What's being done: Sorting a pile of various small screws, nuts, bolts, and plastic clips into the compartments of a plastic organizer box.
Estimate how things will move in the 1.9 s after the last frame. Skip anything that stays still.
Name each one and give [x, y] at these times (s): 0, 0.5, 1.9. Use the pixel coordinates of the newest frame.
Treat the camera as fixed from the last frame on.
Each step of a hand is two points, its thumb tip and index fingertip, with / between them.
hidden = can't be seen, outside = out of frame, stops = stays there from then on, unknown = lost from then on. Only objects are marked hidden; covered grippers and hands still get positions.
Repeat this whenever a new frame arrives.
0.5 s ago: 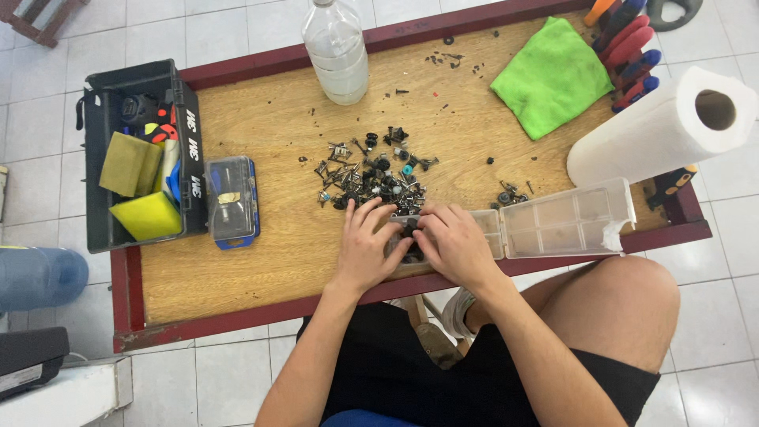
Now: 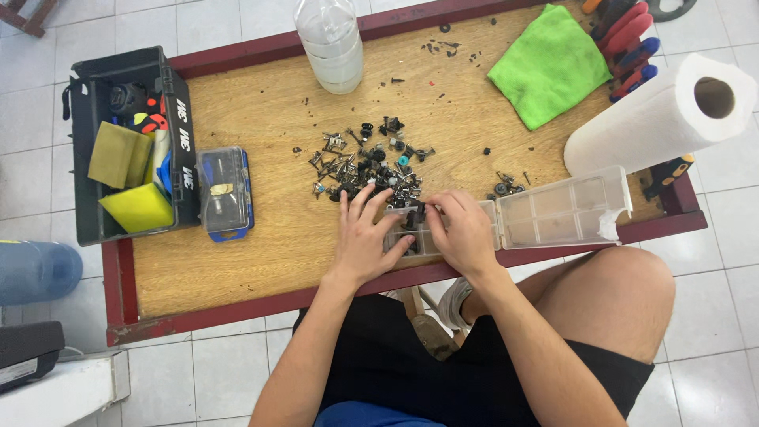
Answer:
small metal screw: [420, 203] [397, 212] hidden
left hand: [412, 238]/[402, 221] [388, 234]/[388, 220] [358, 208]/[340, 181]
right hand: [429, 207]/[424, 204] [412, 214]/[403, 213] [419, 235]/[415, 235]

